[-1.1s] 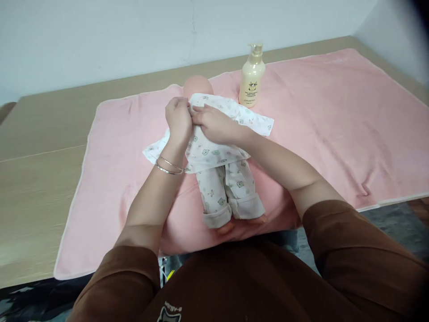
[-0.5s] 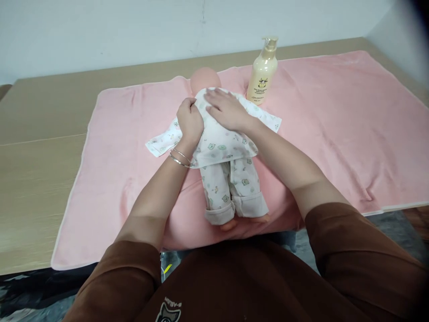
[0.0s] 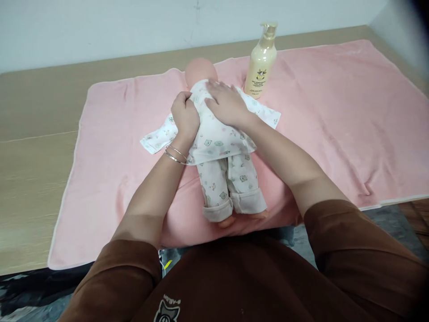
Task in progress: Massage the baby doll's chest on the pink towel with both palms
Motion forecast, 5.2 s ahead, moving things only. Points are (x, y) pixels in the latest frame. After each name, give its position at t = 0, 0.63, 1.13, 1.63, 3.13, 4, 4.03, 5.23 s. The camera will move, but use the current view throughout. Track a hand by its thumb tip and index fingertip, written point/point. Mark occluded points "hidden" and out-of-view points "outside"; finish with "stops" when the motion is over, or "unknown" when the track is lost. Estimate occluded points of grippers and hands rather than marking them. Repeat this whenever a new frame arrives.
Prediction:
left hand: (188, 102)/(196, 99) (188, 103)/(196, 97) (200, 96)/(199, 95) unknown
right hand: (206, 100)/(204, 88) (209, 99)/(216, 84) (206, 106)/(211, 88) (216, 81)/(218, 68) (208, 100)/(215, 96) (207, 97)/(209, 97) (208, 97)/(209, 97) (204, 98)/(210, 99)

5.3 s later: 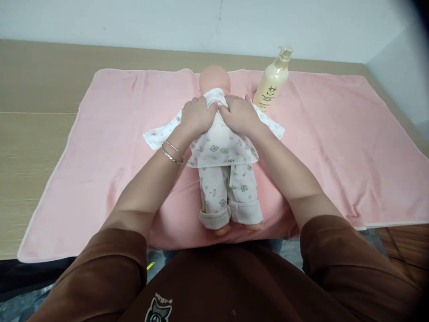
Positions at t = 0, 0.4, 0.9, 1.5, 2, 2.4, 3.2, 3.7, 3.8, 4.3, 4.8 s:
right hand: (218, 102)/(221, 106) (214, 103)/(221, 104) (213, 101)/(222, 102) (214, 100)/(222, 101) (217, 103)/(224, 103) (218, 99)/(225, 103) (218, 105)/(224, 105) (221, 101)/(226, 108) (220, 102)/(224, 109) (220, 101)/(225, 109) (218, 103)/(222, 117)

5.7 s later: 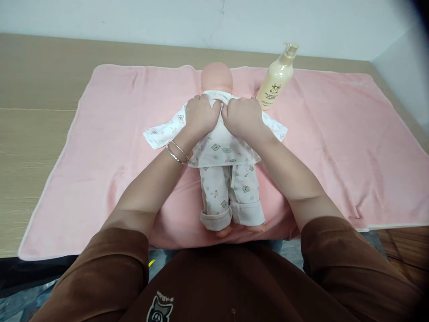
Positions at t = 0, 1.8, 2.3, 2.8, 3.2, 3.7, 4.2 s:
left hand: (217, 101)/(212, 103) (218, 105)/(214, 104) (216, 105)/(214, 105) (211, 100)/(211, 102) (212, 102)/(212, 103) (213, 100)/(207, 90) (190, 66)/(177, 42)
right hand: (226, 105)/(229, 115) (222, 99)/(226, 105) (220, 100)/(225, 104) (217, 103)/(224, 102) (218, 102)/(225, 105) (220, 102)/(227, 87) (212, 100)/(210, 82)

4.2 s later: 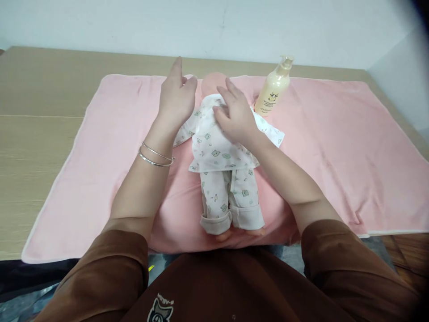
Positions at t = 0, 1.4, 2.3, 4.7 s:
left hand: (193, 77)/(181, 56) (250, 32)/(264, 50) (219, 52)/(232, 66) (243, 74)/(258, 81)
right hand: (213, 108)/(211, 91) (296, 54)/(307, 21) (268, 81)/(272, 54) (245, 76)/(239, 82)

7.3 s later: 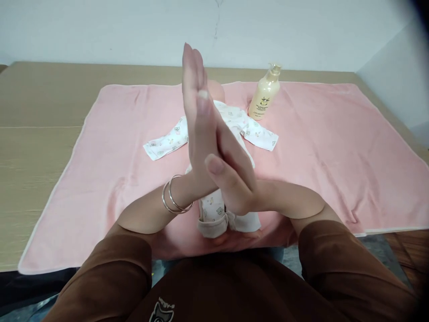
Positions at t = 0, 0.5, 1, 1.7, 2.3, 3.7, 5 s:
left hand: (210, 93)/(204, 47) (201, 120)/(264, 91) unknown
right hand: (202, 168)/(173, 95) (212, 169)/(171, 88) (248, 136)/(216, 85) (214, 117)/(214, 105) (216, 118)/(222, 105) (218, 113)/(222, 109) (219, 119)/(223, 116)

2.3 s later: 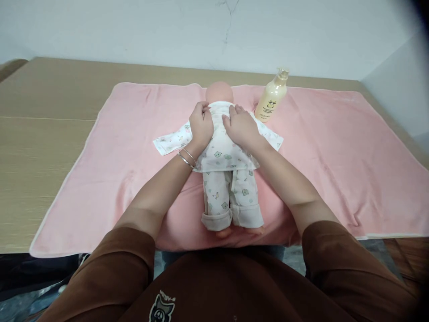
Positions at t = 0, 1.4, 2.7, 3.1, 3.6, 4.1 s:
left hand: (206, 110)/(210, 105) (223, 115)/(218, 116) (216, 115)/(215, 115) (222, 120)/(217, 114) (217, 114)/(217, 115) (222, 119)/(217, 115)
right hand: (223, 117)/(229, 106) (226, 112)/(230, 109) (226, 118)/(230, 115) (226, 114)/(229, 112) (224, 116)/(225, 119) (225, 112)/(226, 114)

